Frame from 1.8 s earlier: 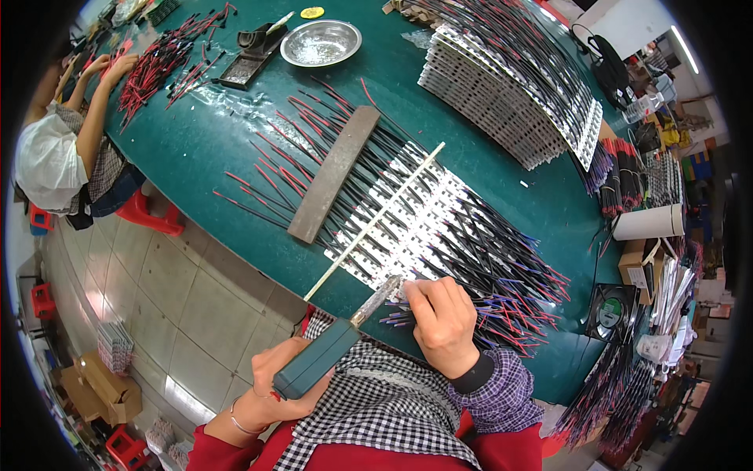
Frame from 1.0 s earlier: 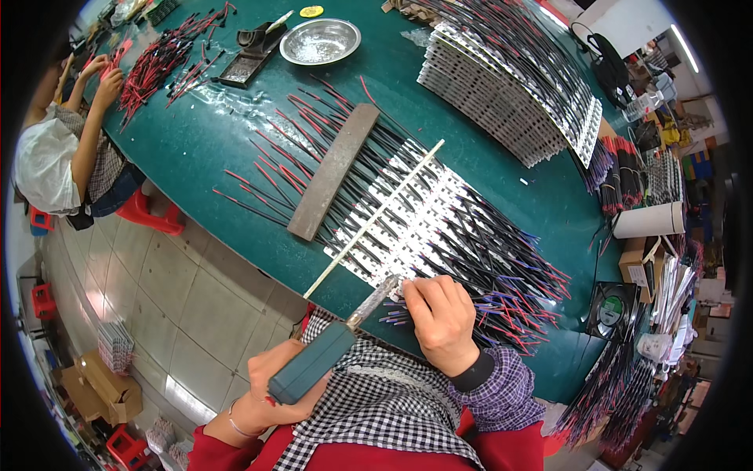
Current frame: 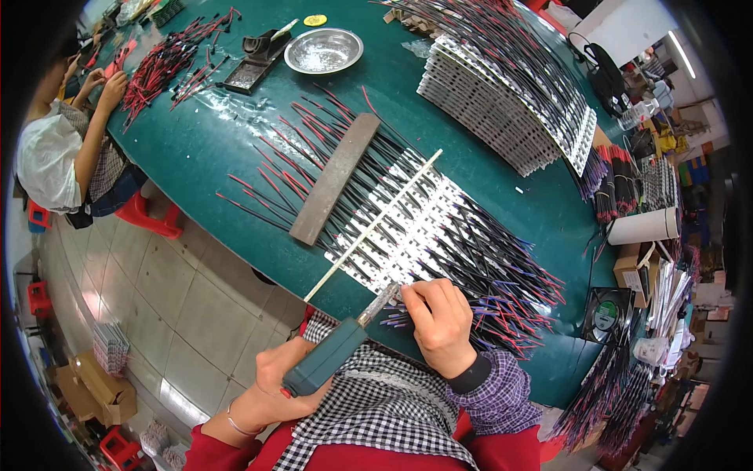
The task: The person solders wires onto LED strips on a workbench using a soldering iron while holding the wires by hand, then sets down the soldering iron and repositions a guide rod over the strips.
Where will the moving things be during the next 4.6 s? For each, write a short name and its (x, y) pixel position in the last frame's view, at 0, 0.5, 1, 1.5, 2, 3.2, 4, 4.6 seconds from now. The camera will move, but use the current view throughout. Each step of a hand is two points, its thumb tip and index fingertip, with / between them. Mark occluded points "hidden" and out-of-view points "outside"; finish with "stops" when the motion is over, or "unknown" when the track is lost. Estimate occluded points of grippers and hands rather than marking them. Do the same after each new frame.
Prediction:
teal soldering gun: (333, 349) (311, 348) (306, 346) (306, 348) (309, 350) (321, 360) (322, 360) (264, 317)
left hand: (332, 368)/(323, 357) (319, 368)/(313, 351) (318, 370)/(311, 346) (316, 371)/(310, 350) (317, 371)/(310, 348) (321, 375)/(314, 363) (316, 379)/(311, 366) (281, 352)/(270, 324)
right hand: (411, 307)/(408, 288) (410, 306)/(408, 288) (421, 312)/(411, 281) (418, 313)/(404, 285) (410, 316)/(402, 292) (407, 320)/(401, 296) stops

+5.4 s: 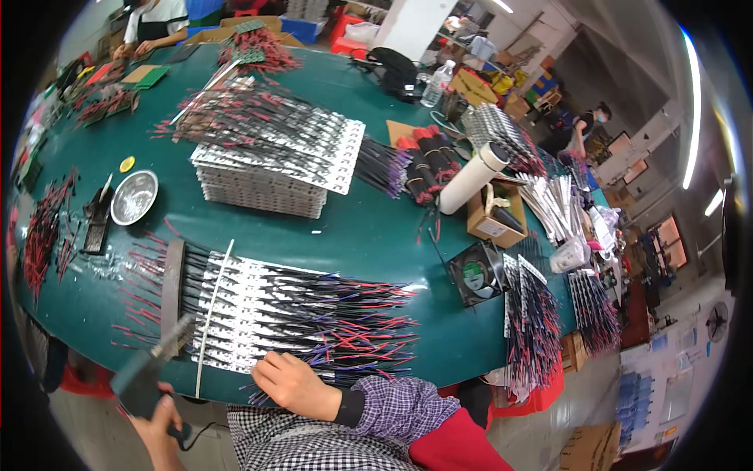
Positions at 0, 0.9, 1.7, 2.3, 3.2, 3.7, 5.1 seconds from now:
teal soldering gun: (145, 372) (222, 434) (165, 417) (119, 286) (109, 291) stops
thin pale guide rod: (209, 316) (209, 316) (209, 316) (209, 316) (209, 316) (216, 354) hidden
flat brown weight bar: (172, 294) (172, 294) (172, 294) (172, 294) (158, 288) (154, 298) (154, 298)
left hand: (165, 399)/(143, 374) (247, 449)/(233, 442) (199, 436)/(182, 419) (130, 291)/(137, 297) (177, 320)/(160, 298) (219, 427)/(211, 411) (228, 367)/(223, 350)
right hand: (266, 385)/(255, 369) (277, 382)/(260, 367) (278, 381)/(261, 366) (303, 337)/(273, 312) (328, 336)/(299, 321) (331, 332)/(299, 317) (318, 334)/(295, 321)

